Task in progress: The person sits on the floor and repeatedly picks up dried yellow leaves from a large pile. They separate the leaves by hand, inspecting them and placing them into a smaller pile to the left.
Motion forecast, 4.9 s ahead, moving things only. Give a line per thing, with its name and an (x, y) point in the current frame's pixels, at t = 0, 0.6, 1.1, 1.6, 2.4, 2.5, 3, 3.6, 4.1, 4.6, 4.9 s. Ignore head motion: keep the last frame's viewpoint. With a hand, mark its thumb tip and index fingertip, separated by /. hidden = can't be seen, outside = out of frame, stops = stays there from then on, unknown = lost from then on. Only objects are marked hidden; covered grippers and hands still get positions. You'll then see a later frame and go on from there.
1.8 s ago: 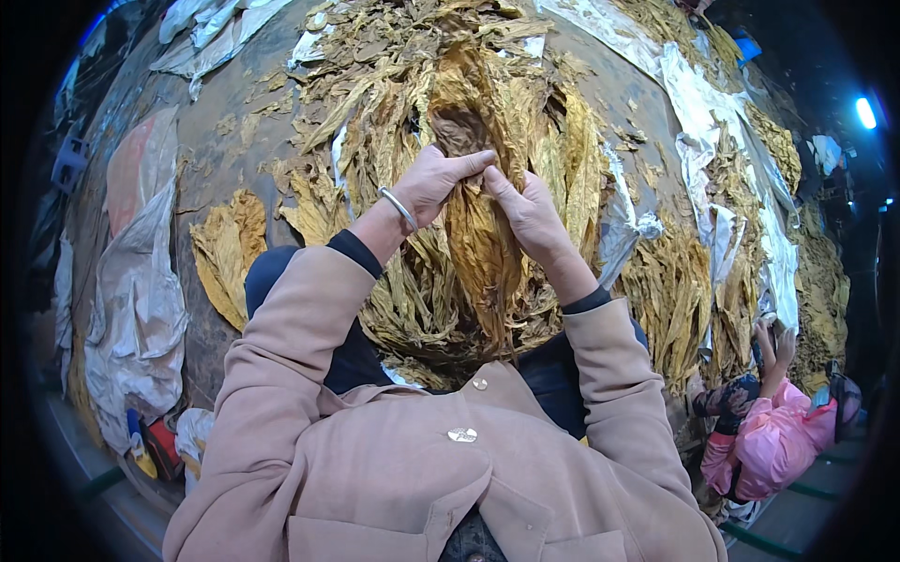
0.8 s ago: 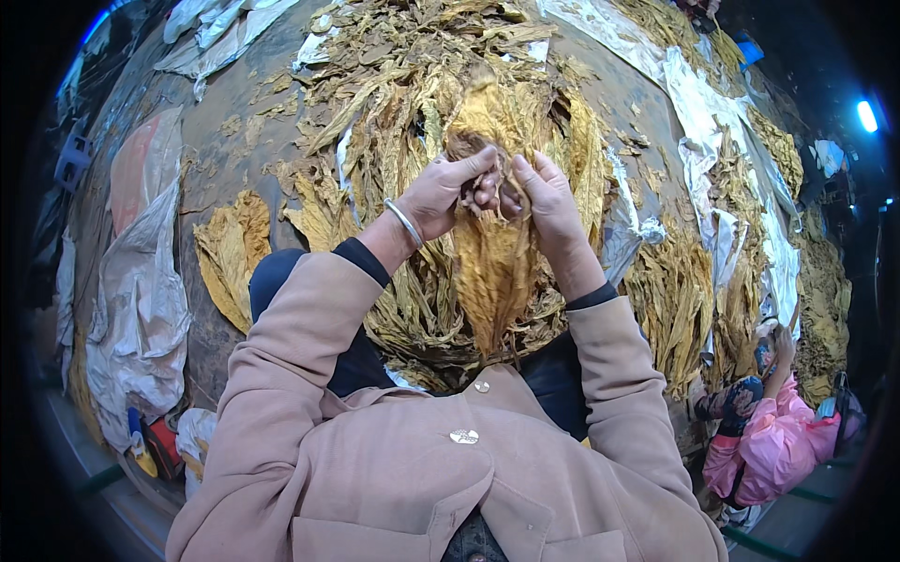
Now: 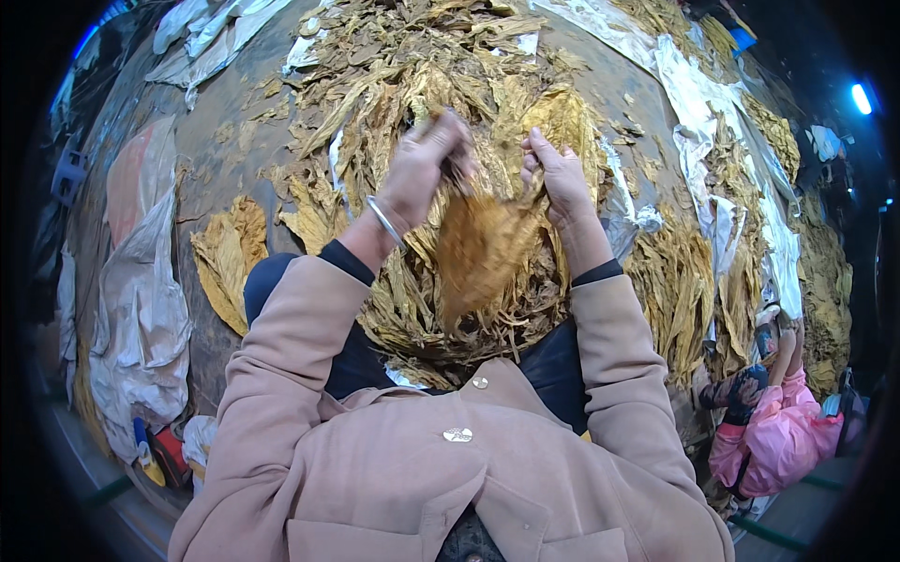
large golden-brown leaf: (503, 225) (505, 222) (477, 211) (483, 177) (453, 166) (489, 167) (731, 250) hidden hidden hidden hidden
tan leaf with dark tip: (465, 162) (465, 162) (465, 162) (465, 162) (465, 162) (465, 162) (465, 162) (465, 162) (465, 162) (495, 142) (492, 147)
left hand: (453, 122)/(462, 140) (493, 198)/(497, 177) (458, 141)/(464, 146) (436, 124)/(441, 137) (390, 108)/(390, 118) (394, 110)/(395, 120) (365, 114)/(384, 120) (384, 120)/(395, 121) (397, 134)/(397, 141) (408, 137)/(410, 140) (455, 150)/(449, 148)
right hand: (534, 128)/(524, 143) (565, 121)/(526, 131) (470, 187)/(470, 167) (478, 194)/(490, 177) (517, 210)/(516, 199) (556, 206)/(553, 201) (727, 307)/(727, 310) (711, 258)/(713, 255) (487, 209)/(506, 200) (507, 172)/(515, 175) (504, 160)/(505, 164)

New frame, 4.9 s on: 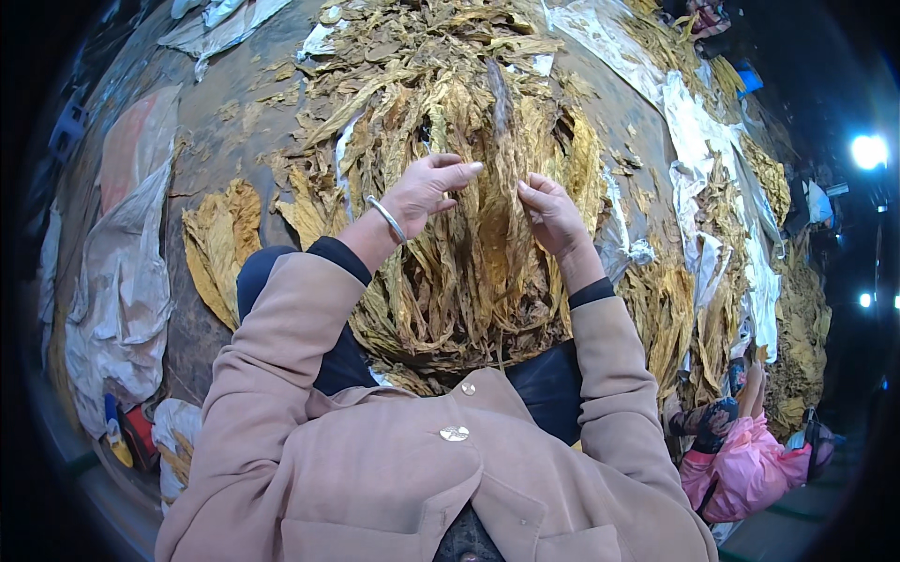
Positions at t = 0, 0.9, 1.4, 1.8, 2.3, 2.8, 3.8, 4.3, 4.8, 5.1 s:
tan leaf with dark tip: (508, 169) (469, 202) (476, 260) (456, 271) (451, 276) (437, 289) (467, 226) (456, 211) hidden hidden
bunch of narrow yellow leaves: hidden hidden hidden hidden hidden hidden hidden hidden (464, 160) (406, 149)
left hand: (473, 167)/(466, 163) (478, 165)/(481, 160) (510, 218)/(512, 190) (506, 234)/(508, 213) (514, 237)/(515, 235) (496, 262)/(501, 259) (461, 168)/(466, 170) (436, 136)/(449, 138) (453, 164)/(457, 179) (432, 169)/(443, 173)
right hand: (517, 182)/(517, 186) (482, 194)/(482, 201) (499, 187)/(500, 170) (496, 185)/(497, 183) (565, 159)/(555, 167) (474, 209)/(477, 197) (619, 272)/(617, 275) (561, 260)/(565, 222) (481, 215)/(474, 219) (467, 226)/(473, 235)

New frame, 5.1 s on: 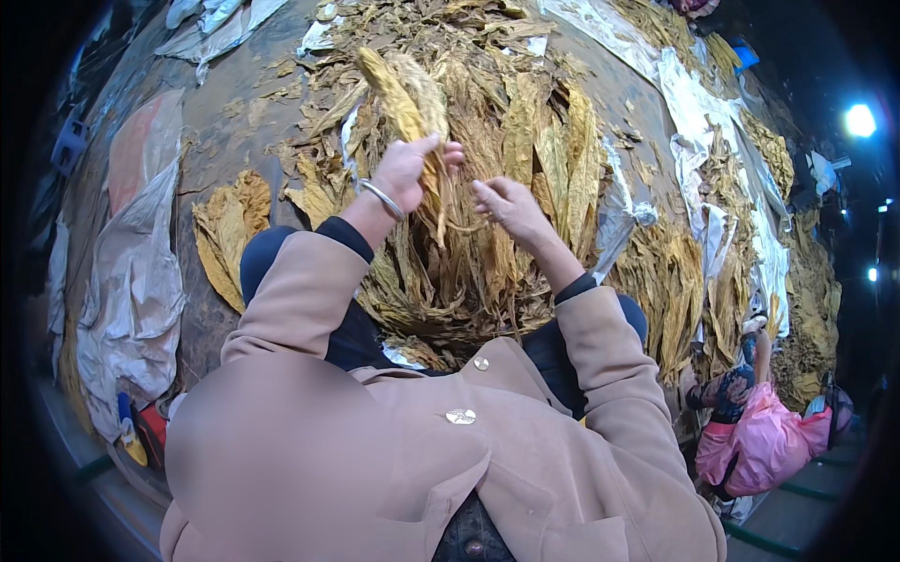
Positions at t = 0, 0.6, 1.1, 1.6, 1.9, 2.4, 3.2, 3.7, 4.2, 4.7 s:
bunch of narrow yellow leaves: (411, 119) (409, 123) (417, 130) (389, 128) (402, 128) (425, 145) (407, 143) (407, 134) (438, 123) (426, 131)
long tan-brown leaf: (485, 162) (509, 173) (512, 163) (519, 152) (519, 152) (519, 152) hidden hidden hidden hidden
orange-brown leaf: hidden hidden hidden (472, 154) (472, 154) (481, 153) (523, 150) (531, 148) stops
broad pale veined leaf: hidden hidden hidden hidden hidden hidden (472, 178) (495, 150) (472, 132) (463, 140)
left hand: (437, 136)/(448, 140) (426, 132)/(435, 140) (439, 147)/(447, 156) (412, 142)/(418, 149) (424, 144)/(432, 153) (460, 174)/(454, 180) (435, 177)/(433, 180) (432, 163)/(430, 172) (464, 150)/(488, 165) (457, 144)/(478, 160)
right hand: (474, 188)/(479, 199) (520, 170)/(516, 163) (538, 173)/(534, 169) (461, 216)/(466, 206) (469, 226)/(485, 220) (460, 216)/(472, 212) (537, 181)/(534, 186) (514, 182)/(514, 175) (480, 185)/(472, 198) (466, 205)/(461, 204)

